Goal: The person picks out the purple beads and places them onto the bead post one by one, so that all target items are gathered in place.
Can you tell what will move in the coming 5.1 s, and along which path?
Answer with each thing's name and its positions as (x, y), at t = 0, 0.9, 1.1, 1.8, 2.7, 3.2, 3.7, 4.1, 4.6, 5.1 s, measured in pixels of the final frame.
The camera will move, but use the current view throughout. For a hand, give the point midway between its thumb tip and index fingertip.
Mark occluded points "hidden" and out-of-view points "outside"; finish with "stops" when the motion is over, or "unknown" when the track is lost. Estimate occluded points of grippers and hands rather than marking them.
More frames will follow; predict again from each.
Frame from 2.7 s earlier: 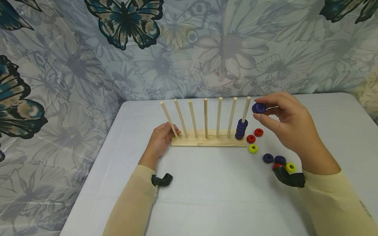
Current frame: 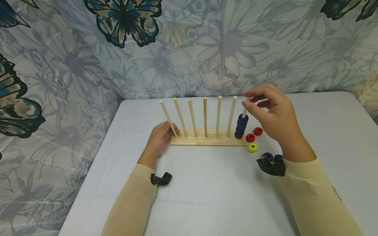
purple bead: (268, 157) (268, 157) (268, 157) (268, 157) (268, 157) (268, 157) (268, 156) (268, 152) (270, 147) (270, 147)
right hand: (251, 99) (267, 94) (274, 94) (281, 106) (277, 133) (272, 146) stops

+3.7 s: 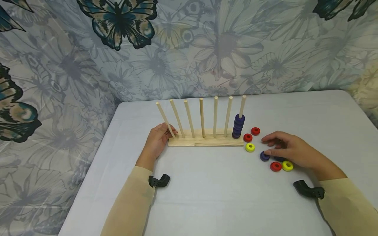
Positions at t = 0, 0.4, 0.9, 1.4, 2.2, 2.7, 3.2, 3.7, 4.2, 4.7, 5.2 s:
purple bead: (265, 156) (264, 152) (266, 147) (267, 147) (261, 147) (262, 146) (264, 142) (266, 137) (264, 136) (257, 136) (253, 119)
right hand: (269, 147) (268, 148) (269, 146) (269, 147) (267, 148) (267, 147) (268, 143) (270, 139) (267, 138) (260, 138) (256, 122)

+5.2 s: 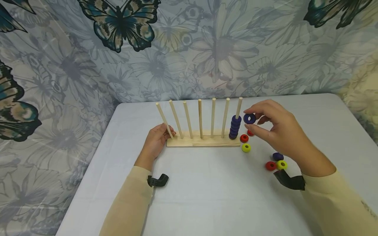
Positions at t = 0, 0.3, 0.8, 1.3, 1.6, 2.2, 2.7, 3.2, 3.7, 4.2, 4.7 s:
purple bead: (249, 119) (247, 105) (244, 100) (242, 98) (240, 103) (237, 115) stops
right hand: (252, 122) (250, 107) (246, 101) (243, 99) (242, 100) (247, 102) (252, 104) (262, 111) (270, 121) (275, 127) (282, 138)

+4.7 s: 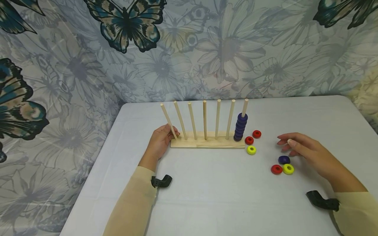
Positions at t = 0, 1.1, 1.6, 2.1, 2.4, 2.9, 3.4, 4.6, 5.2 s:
purple bead: (284, 160) (284, 152) (285, 151) (283, 149) (282, 148) (282, 143) (276, 144) (253, 120) (253, 105)
right hand: (289, 140) (287, 153) (289, 150) (288, 148) (288, 147) (287, 144) (281, 145) (258, 123) (258, 107)

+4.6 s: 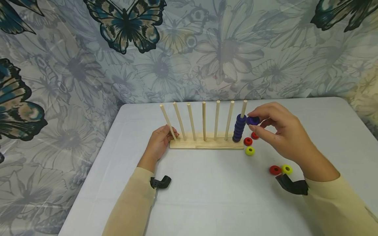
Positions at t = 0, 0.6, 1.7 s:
purple bead: (253, 121) (253, 106) (246, 100)
right hand: (257, 124) (257, 108) (250, 101)

